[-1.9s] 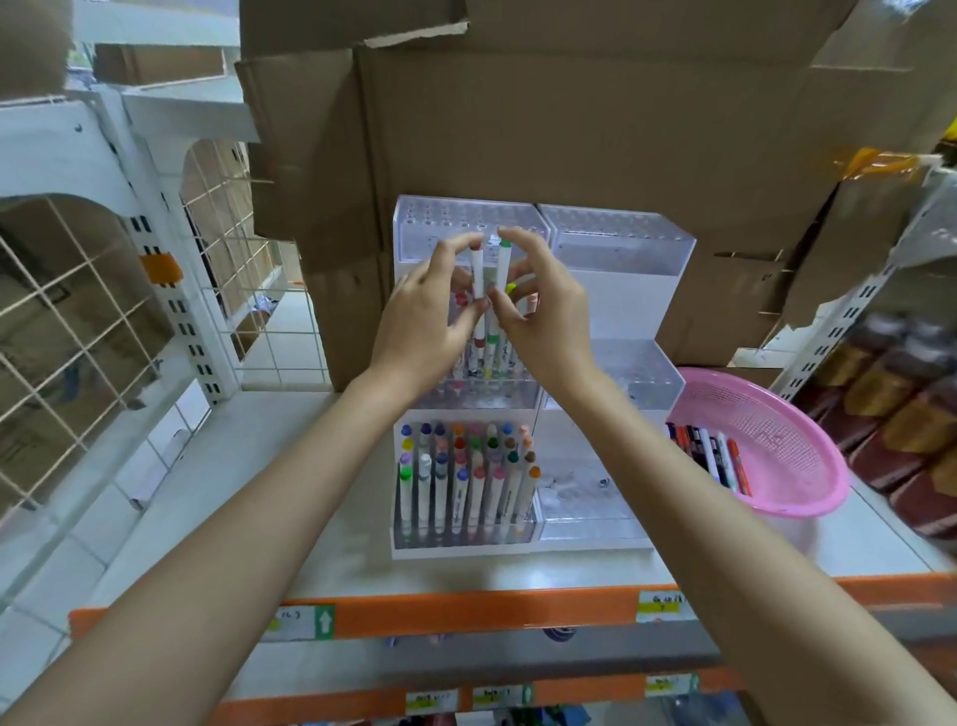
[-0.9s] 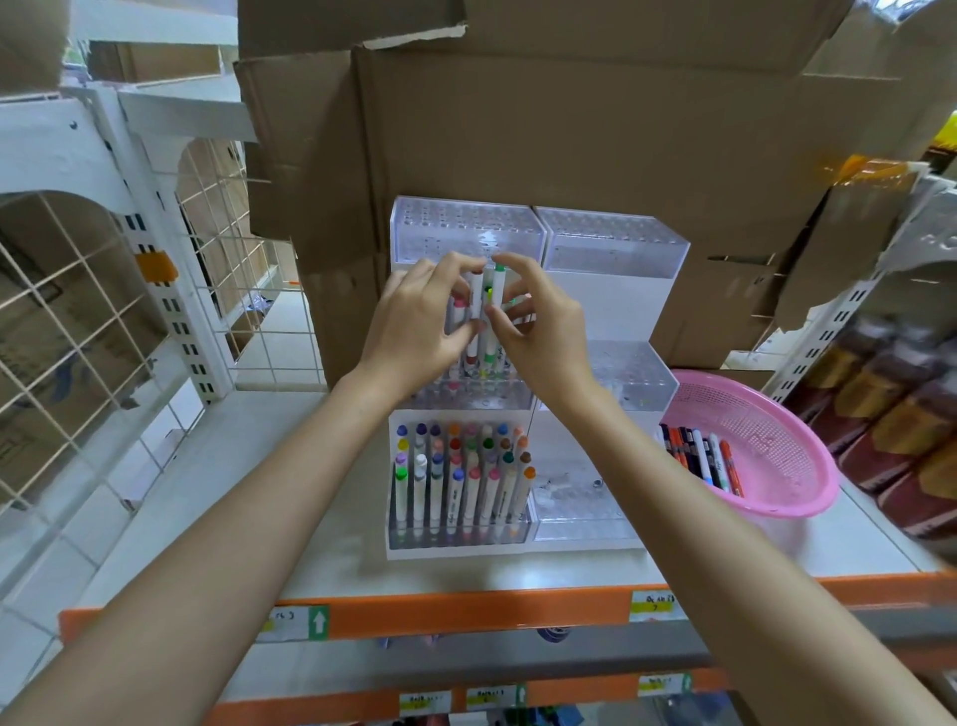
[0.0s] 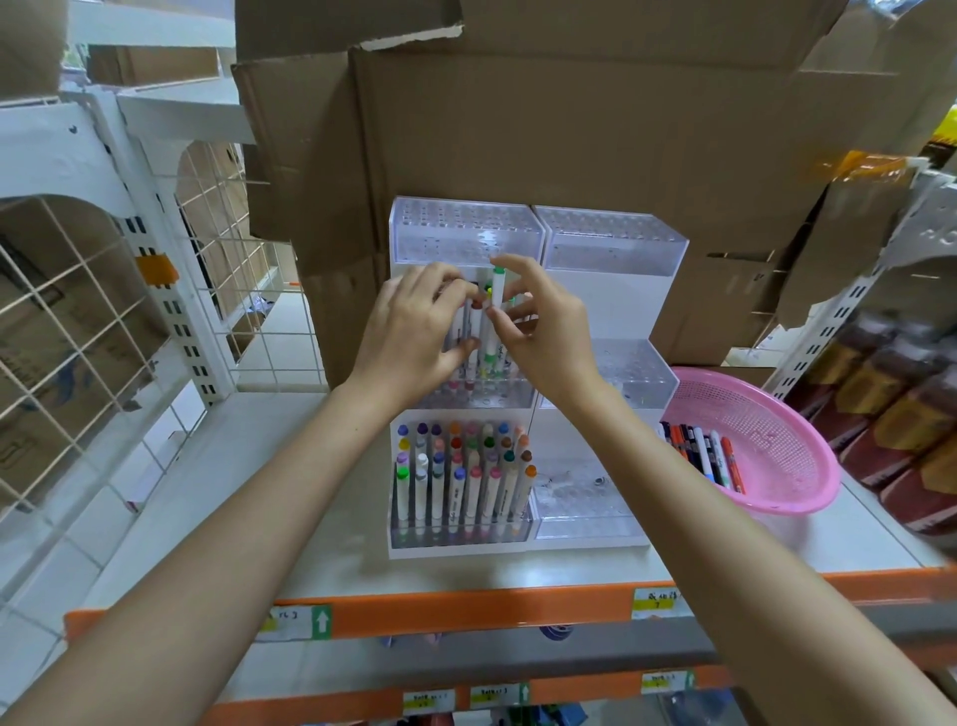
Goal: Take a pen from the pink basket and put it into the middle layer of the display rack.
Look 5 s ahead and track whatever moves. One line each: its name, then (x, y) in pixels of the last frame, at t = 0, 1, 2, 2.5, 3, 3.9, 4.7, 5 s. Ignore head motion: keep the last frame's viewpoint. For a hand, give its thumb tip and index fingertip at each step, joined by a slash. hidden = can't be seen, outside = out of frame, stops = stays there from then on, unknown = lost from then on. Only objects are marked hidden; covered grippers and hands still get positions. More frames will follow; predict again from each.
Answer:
white marker with green cap: (495, 314) (490, 338) (490, 349) stops
white marker with orange cap: hidden hidden hidden hidden hidden hidden (689, 431) (705, 411)
white marker with pale teal cap: hidden hidden hidden hidden hidden (724, 454) (724, 434) (738, 416)
left hand: (469, 339)/(466, 295) (461, 341)/(450, 283) (470, 353)/(461, 276) (634, 446)/(631, 384) (748, 462)/(744, 410) (665, 444)/(670, 442) (690, 429)/(696, 396) (711, 418)/(708, 370)
right hand: (492, 306)/(495, 261) (487, 327)/(493, 292) (502, 335)/(503, 282) (663, 424)/(661, 376) (748, 451)/(743, 410) (713, 466)/(739, 469) (718, 442)/(736, 444) (741, 429)/(732, 381)

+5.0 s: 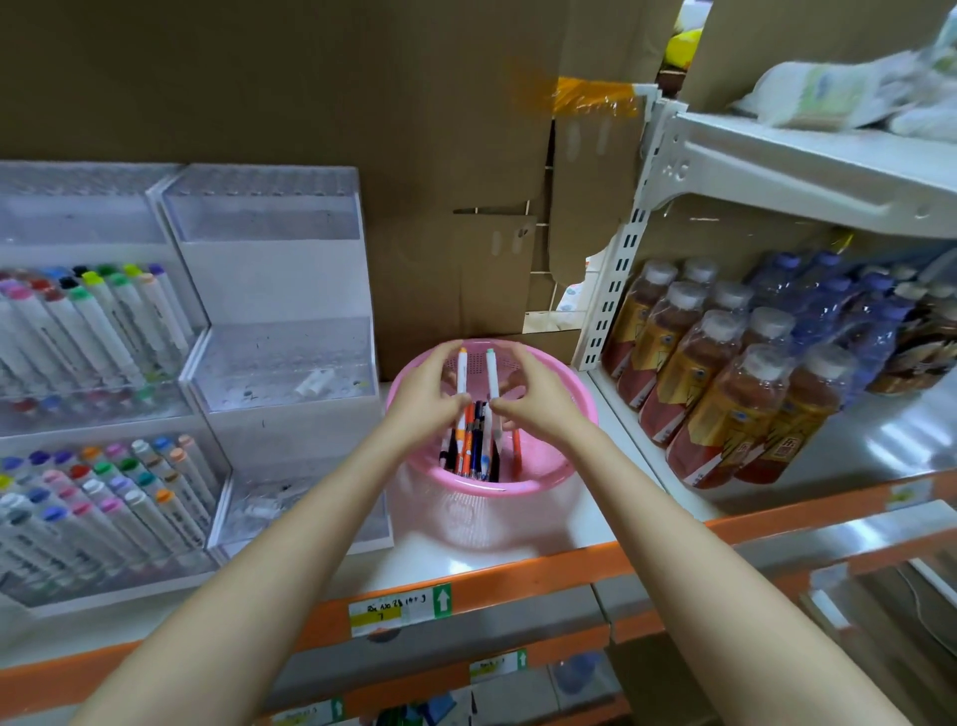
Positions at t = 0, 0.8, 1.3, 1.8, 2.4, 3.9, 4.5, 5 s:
white marker with orange cap: (462, 388) (250, 331) (53, 265) (82, 261) (108, 288) (132, 331) (135, 339) (135, 339)
white marker with pale teal cap: (493, 389) (298, 321) (129, 259) (130, 259) (142, 271) (147, 315) (154, 335) (155, 334)
left hand: (467, 395)/(465, 341) (265, 338)/(235, 251) (62, 263)/(4, 169) (91, 266)/(37, 176) (114, 290)/(71, 213) (104, 304)/(103, 281) (88, 327)/(102, 270) (166, 325)/(183, 289)
right hand: (494, 404)/(488, 351) (297, 337)/(283, 253) (120, 271)/(127, 181) (117, 274)/(124, 194) (133, 291)/(130, 204) (149, 327)/(129, 253) (149, 328)/(145, 283) (229, 342)/(226, 275)

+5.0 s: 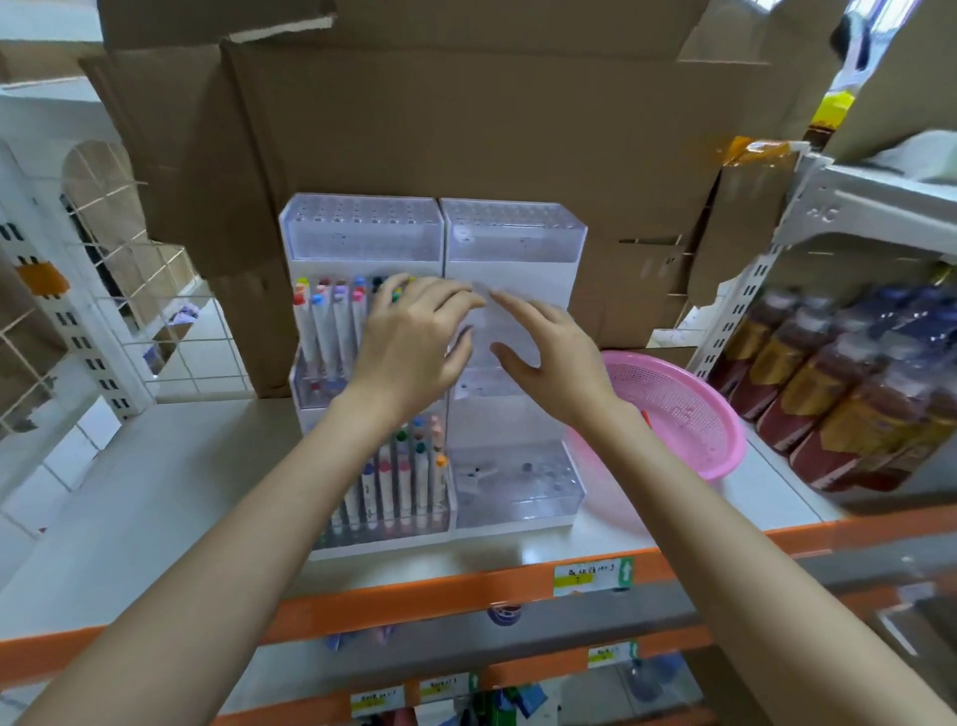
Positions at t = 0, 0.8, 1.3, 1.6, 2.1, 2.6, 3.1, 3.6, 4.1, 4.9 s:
white marker with black cap: hidden hidden hidden hidden (613, 420) (618, 396) (607, 373) (412, 321) (289, 305) (300, 316)
white marker with light blue cap: hidden hidden hidden hidden (625, 429) (650, 399) (636, 364) (454, 321) (340, 298) (323, 313)
left hand: (466, 326)/(472, 298) (630, 423)/(627, 420) (601, 433)/(601, 431) (598, 438)/(602, 438) (625, 442)/(616, 430) (628, 400)/(621, 393) (621, 375)/(616, 310) (415, 328)/(408, 255) (294, 311)/(266, 235) (304, 320)/(283, 253)
right hand: (495, 342)/(498, 288) (651, 433)/(632, 414) (632, 446)/(634, 441) (637, 446)/(639, 436) (630, 450)/(624, 420) (653, 414)/(650, 367) (638, 379)/(650, 316) (450, 338)/(461, 263) (338, 317)/(343, 239) (323, 331)/(325, 254)

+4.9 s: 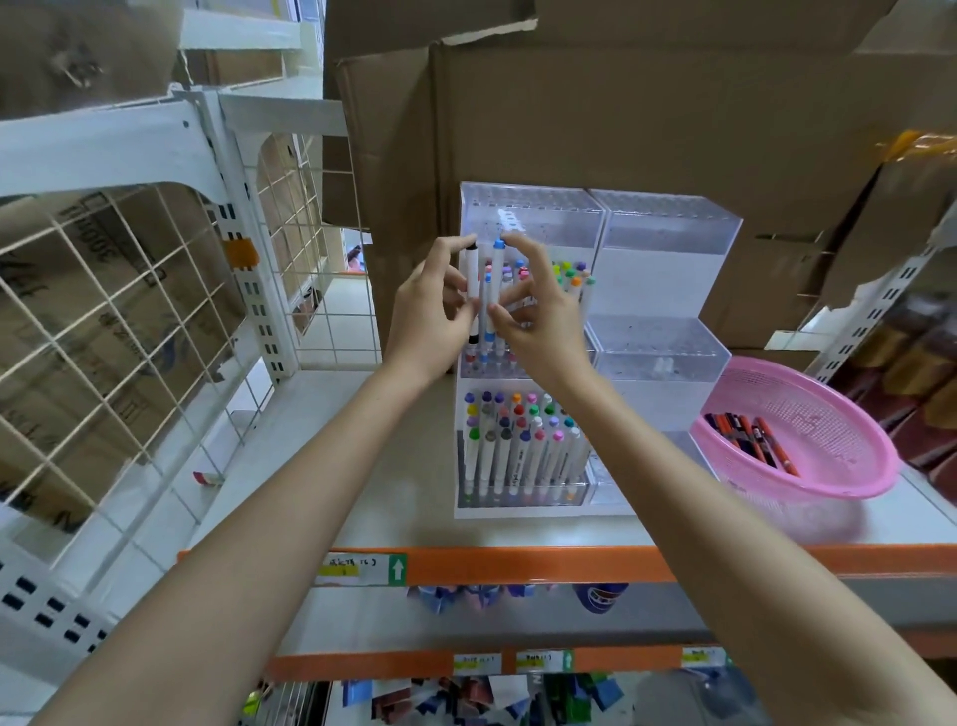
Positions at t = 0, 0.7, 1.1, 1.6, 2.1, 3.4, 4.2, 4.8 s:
white marker with black cap: (473, 292) (473, 322) stops
white marker with light blue cap: (495, 290) (494, 296) (488, 311) (488, 321) stops
red gel pen: hidden hidden hidden hidden hidden hidden (771, 453) (781, 404)
left hand: (479, 296)/(472, 234) (481, 332)/(478, 280) (476, 319)/(478, 277) (474, 321)/(477, 277) (483, 308)/(471, 270) (747, 439)/(740, 426) (738, 451)/(726, 422) (774, 392)/(770, 363)
right hand: (494, 307)/(507, 236) (495, 310)/(506, 242) (490, 326)/(490, 253) (491, 336)/(490, 273) (507, 320)/(504, 260) (781, 444)/(772, 424) (769, 459)/(773, 451) (785, 407)/(776, 390)

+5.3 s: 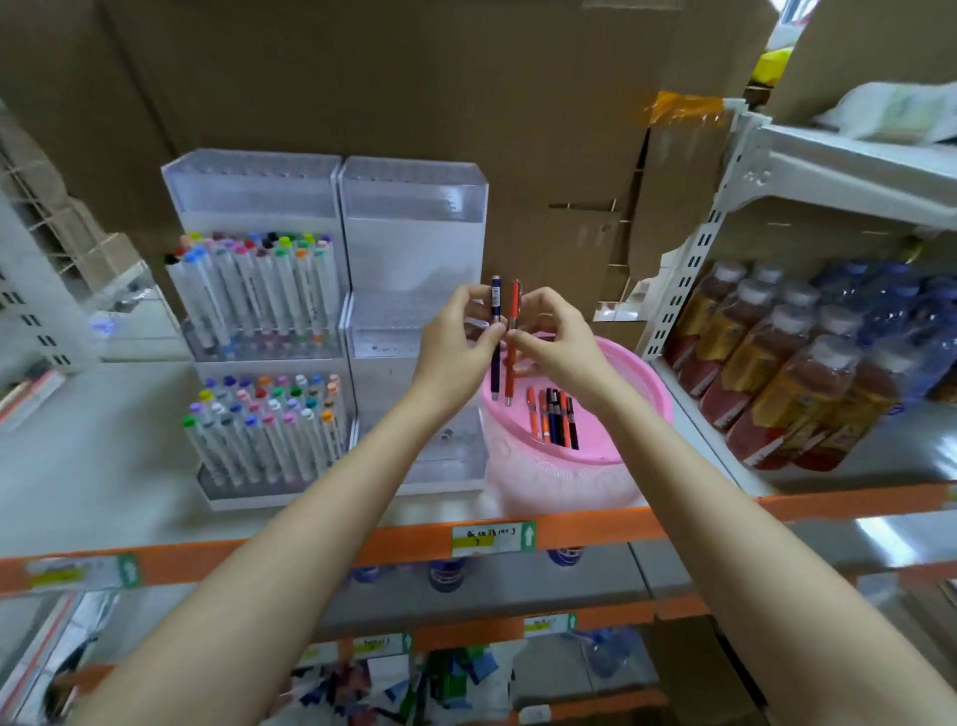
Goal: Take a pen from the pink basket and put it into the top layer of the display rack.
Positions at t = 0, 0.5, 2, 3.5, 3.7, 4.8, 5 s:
dark navy gel pen: (495, 337) (369, 381) (355, 433) (355, 444) stops
red gel pen: (511, 341) (409, 376) (381, 418) (373, 437) stops
left hand: (498, 322)/(498, 296) (374, 368)/(364, 351) (354, 406)/(372, 382) (363, 410)/(358, 387) (364, 412)/(360, 388) (360, 410)/(360, 377) (358, 417)/(361, 395)
right hand: (509, 333)/(516, 316) (411, 368)/(412, 346) (379, 414)/(383, 389) (377, 432)/(379, 406) (377, 438)/(382, 411) (380, 441)/(374, 426) (384, 443)/(377, 429)

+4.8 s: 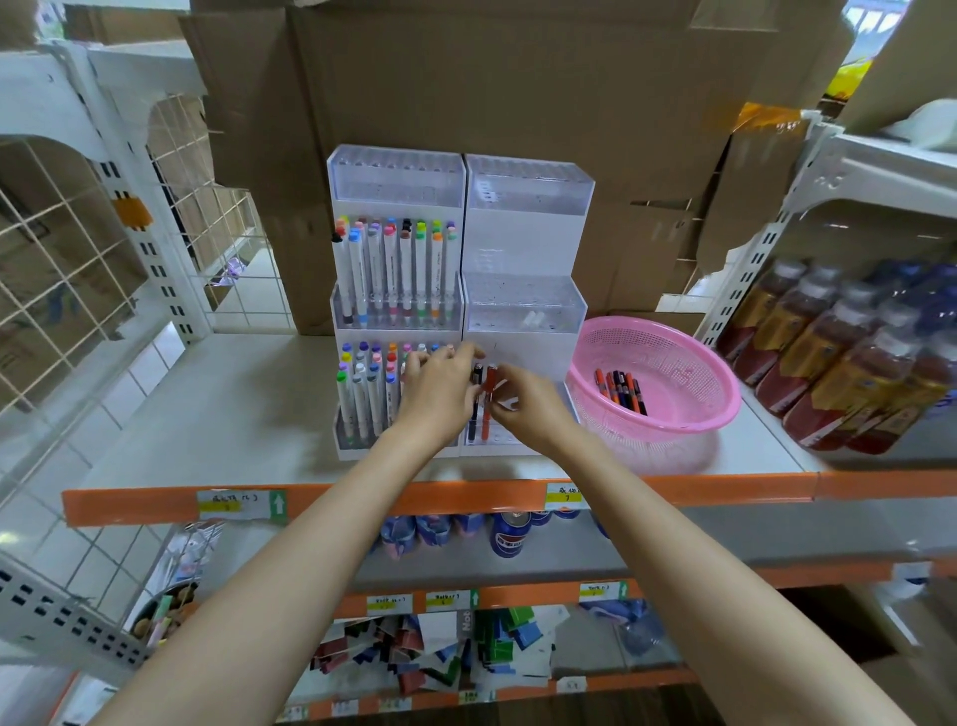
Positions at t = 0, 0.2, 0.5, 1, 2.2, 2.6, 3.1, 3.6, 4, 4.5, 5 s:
red gel pen: hidden hidden hidden hidden (622, 383) (632, 381) (614, 329) (556, 334) (534, 354) (510, 366) (505, 371)
black gel pen: hidden hidden hidden hidden (643, 385) (644, 382) (638, 337) (581, 340) (546, 352) (523, 369) (520, 374)
left hand: (480, 375)/(478, 347) (476, 382)/(477, 363) (481, 380)/(477, 358) (577, 376)/(568, 347) (622, 408)/(614, 398) (625, 385)/(626, 383) (612, 352)/(614, 328) (560, 338)/(572, 269) (547, 332)/(540, 307) (523, 341)/(513, 325) (518, 344)/(505, 327)
right hand: (492, 403)/(485, 391) (495, 406)/(488, 394) (494, 404)/(492, 378) (576, 384)/(563, 346) (634, 408)/(646, 401) (640, 391)/(637, 342) (638, 347)/(633, 289) (566, 343)/(576, 283) (535, 344)/(544, 295) (518, 349)/(527, 327) (515, 349)/(526, 330)

